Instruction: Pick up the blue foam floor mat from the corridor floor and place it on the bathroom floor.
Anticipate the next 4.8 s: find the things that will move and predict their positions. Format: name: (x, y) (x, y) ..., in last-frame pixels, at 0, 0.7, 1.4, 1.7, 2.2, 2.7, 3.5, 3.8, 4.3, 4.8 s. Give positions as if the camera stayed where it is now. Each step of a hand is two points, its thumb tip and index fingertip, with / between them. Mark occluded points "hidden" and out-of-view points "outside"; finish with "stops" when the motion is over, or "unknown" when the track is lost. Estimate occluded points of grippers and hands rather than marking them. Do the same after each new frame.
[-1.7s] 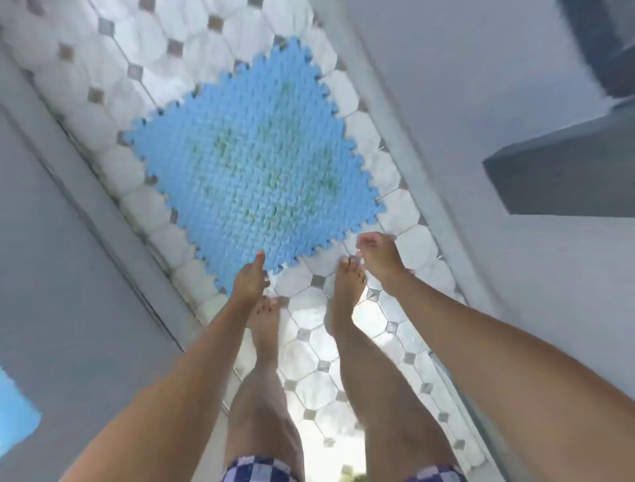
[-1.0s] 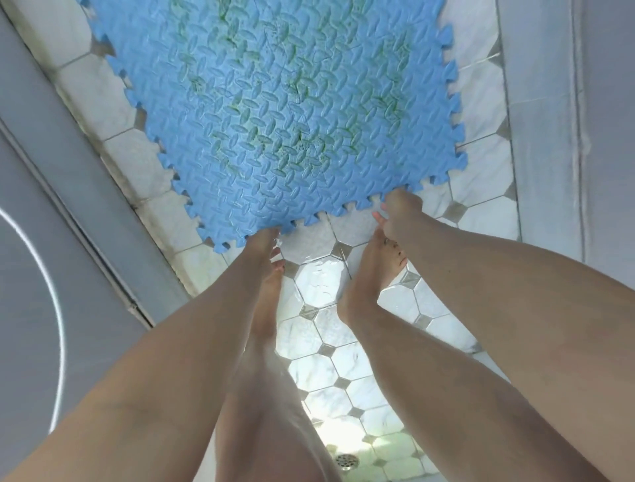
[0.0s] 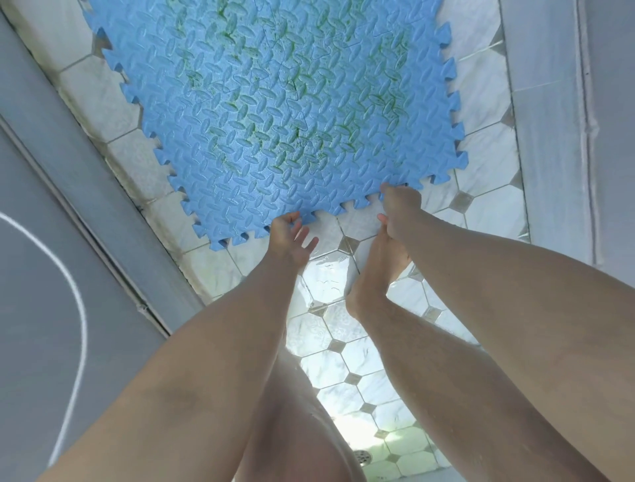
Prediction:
blue foam floor mat: (281, 91) (294, 54) outside outside outside outside outside outside outside (399, 460)
left hand: (303, 219)/(304, 218) (243, 233)/(257, 247) unknown
right hand: (385, 184)/(387, 188) (405, 226)/(414, 223) outside outside outside outside outside outside outside outside

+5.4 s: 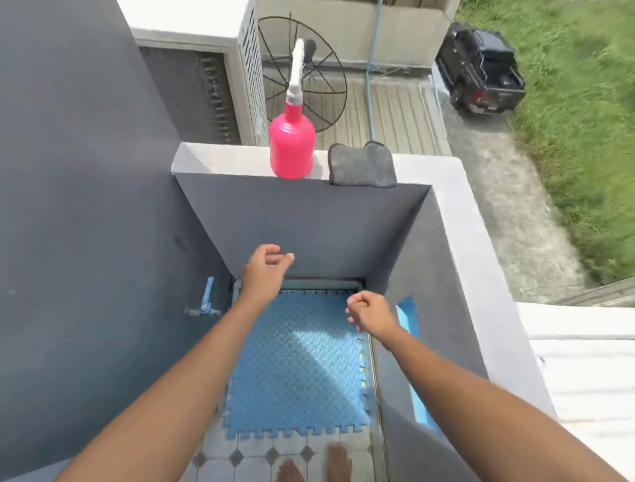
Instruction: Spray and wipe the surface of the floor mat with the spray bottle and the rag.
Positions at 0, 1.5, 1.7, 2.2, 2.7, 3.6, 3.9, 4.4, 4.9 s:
pink spray bottle: (292, 134) (248, 360) (236, 414) (233, 429) (235, 435) (240, 435) (238, 439) (232, 460) (231, 451)
gray and yellow rag: (361, 165) (318, 324) (313, 361) (302, 360) (316, 354) (313, 353) (310, 356) (306, 358) (304, 358)
left hand: (290, 254)/(281, 251) (279, 309)/(273, 310) (264, 365)/(259, 364) (262, 387)/(253, 399) (274, 405)/(260, 411) (272, 396)/(257, 405) (267, 393)/(255, 405) (262, 412)/(248, 424) (262, 408)/(250, 416)
right hand: (351, 305)/(348, 309) (326, 305)/(323, 313) (318, 349)/(314, 356) (303, 348)/(302, 352) (312, 345)/(312, 346) (309, 345)/(311, 346) (305, 348)/(308, 350) (300, 350)/(301, 352) (298, 351)/(299, 352)

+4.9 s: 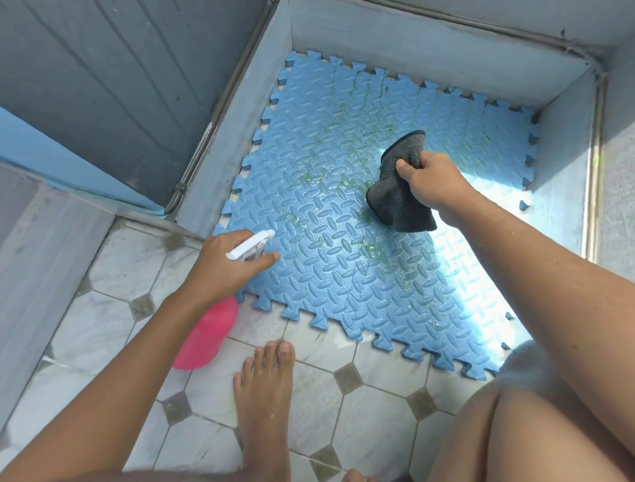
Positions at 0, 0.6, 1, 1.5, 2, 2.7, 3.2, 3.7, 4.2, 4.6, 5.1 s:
pink spray bottle: (209, 322) (211, 307) (202, 319) (195, 300) (195, 296) (238, 294) (309, 268) (288, 269) (282, 285) (274, 283) (270, 289)
gray and yellow rag: (400, 187) (399, 190) (398, 191) (337, 172) (310, 242) (359, 229) (501, 205) (498, 197) (495, 195) (471, 194) (423, 220)
left hand: (276, 252)/(246, 262) (265, 223)/(231, 240) (273, 251)/(242, 260) (224, 212)/(214, 225) (228, 211)/(221, 213) (312, 214)/(308, 233) (406, 226)/(370, 226) (379, 223)/(348, 230) (373, 272)/(340, 255) (364, 234)/(328, 227) (365, 252)/(338, 244)
right hand: (395, 159)/(393, 171) (392, 163)/(390, 174) (390, 165)/(389, 176) (302, 176)/(308, 168) (310, 266)/(295, 250) (371, 227)/(352, 213) (497, 199)/(495, 190) (491, 190)/(500, 176) (485, 191)/(491, 175) (451, 196)/(455, 182) (422, 230)/(408, 212)

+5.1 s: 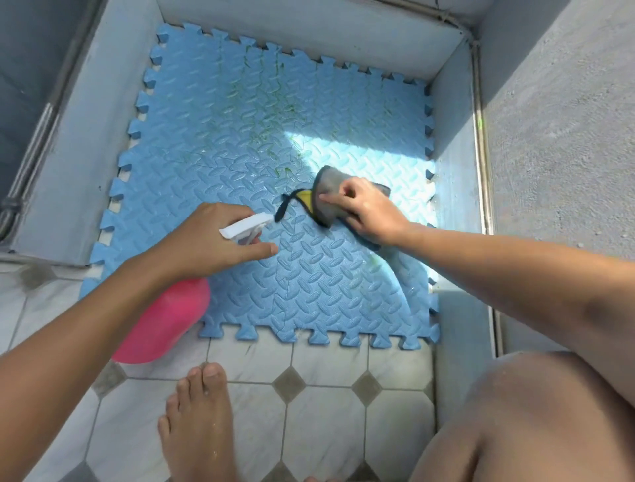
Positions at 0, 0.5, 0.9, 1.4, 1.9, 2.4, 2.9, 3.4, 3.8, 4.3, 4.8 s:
pink spray bottle: (167, 313) (167, 304) (170, 300) (166, 293) (191, 247) (220, 197) (222, 185) (241, 160) (226, 152) (230, 149) (176, 215)
gray and yellow rag: (340, 202) (404, 187) (377, 315) (340, 236) (410, 161) (412, 156) (412, 156) (410, 155) (409, 101) (386, 82) (401, 97)
left hand: (279, 247)/(248, 243) (281, 261)/(243, 257) (286, 245)/(251, 243) (268, 214)/(233, 217) (271, 149)/(234, 172) (312, 124)/(270, 135) (312, 125)/(272, 129) (329, 101)/(295, 112) (286, 58)/(256, 83) (300, 87)/(278, 82) (262, 159)/(232, 165)
right hand: (341, 212)/(324, 196) (400, 185)/(393, 177) (384, 329)/(374, 318) (333, 252)/(323, 235) (414, 166)/(419, 156) (419, 179)/(422, 145) (418, 178)/(421, 147) (416, 178)/(419, 151) (401, 100)/(413, 95) (381, 91)/(383, 79) (391, 101)/(396, 91)

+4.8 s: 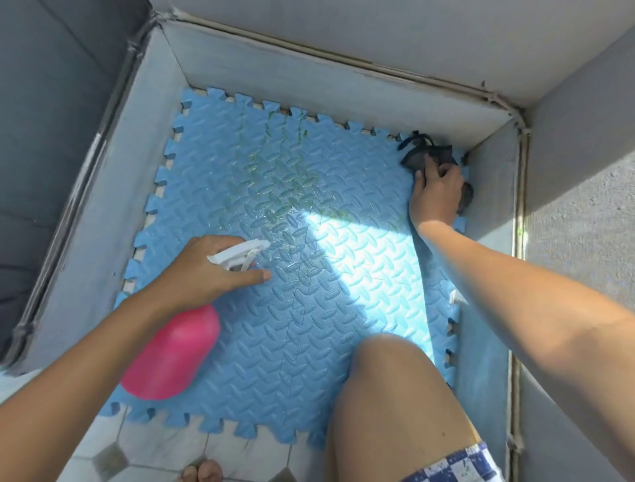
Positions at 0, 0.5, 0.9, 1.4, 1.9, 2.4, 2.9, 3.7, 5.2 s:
pink spray bottle: (176, 341) (154, 344) (147, 346) (161, 329) (174, 309) (182, 310) (178, 303) (174, 316) (129, 339)
gray and yellow rag: (433, 169) (415, 189) (411, 192) (391, 198) (391, 197) (391, 198) (391, 197) (392, 199) (337, 127)
left hand: (269, 269)/(239, 272) (220, 237)/(183, 258) (213, 236)/(174, 257) (230, 229)/(196, 243) (229, 200)/(196, 220) (262, 223)/(234, 228) (243, 202)/(208, 219) (263, 237)/(225, 247) (196, 229)/(162, 251)
right hand: (421, 174)/(428, 160) (402, 194)/(410, 180) (396, 197)/(407, 182) (376, 208)/(384, 189) (376, 207)/(384, 189) (377, 208)/(385, 191) (376, 209)/(385, 189) (376, 207)/(385, 190) (325, 132)/(331, 119)

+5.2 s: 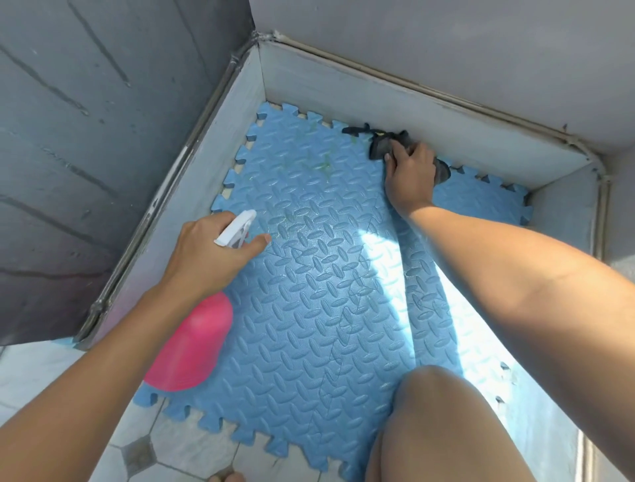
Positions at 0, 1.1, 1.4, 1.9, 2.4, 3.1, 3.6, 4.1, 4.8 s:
pink spray bottle: (193, 330) (181, 322) (183, 323) (144, 390) (134, 397) (125, 409) (122, 419) (97, 461) outside
gray and yellow rag: (402, 152) (327, 125) (414, 154) (306, 122) (260, 270) (315, 258) (252, 273) (302, 221) (170, 337)
left hand: (268, 231)/(234, 249) (230, 216)/(199, 235) (243, 218)/(217, 232) (203, 279)/(178, 295) (161, 282)/(152, 297) (164, 287)/(146, 305) (141, 302)/(147, 294) (121, 353)/(119, 353) outside
right hand: (391, 155)/(396, 144) (321, 134)/(320, 118) (414, 166)/(418, 153) (283, 129)/(286, 114) (262, 291)/(244, 285) (314, 278)/(301, 263) (233, 296)/(227, 274) (282, 227)/(282, 206) (149, 367)/(140, 347)

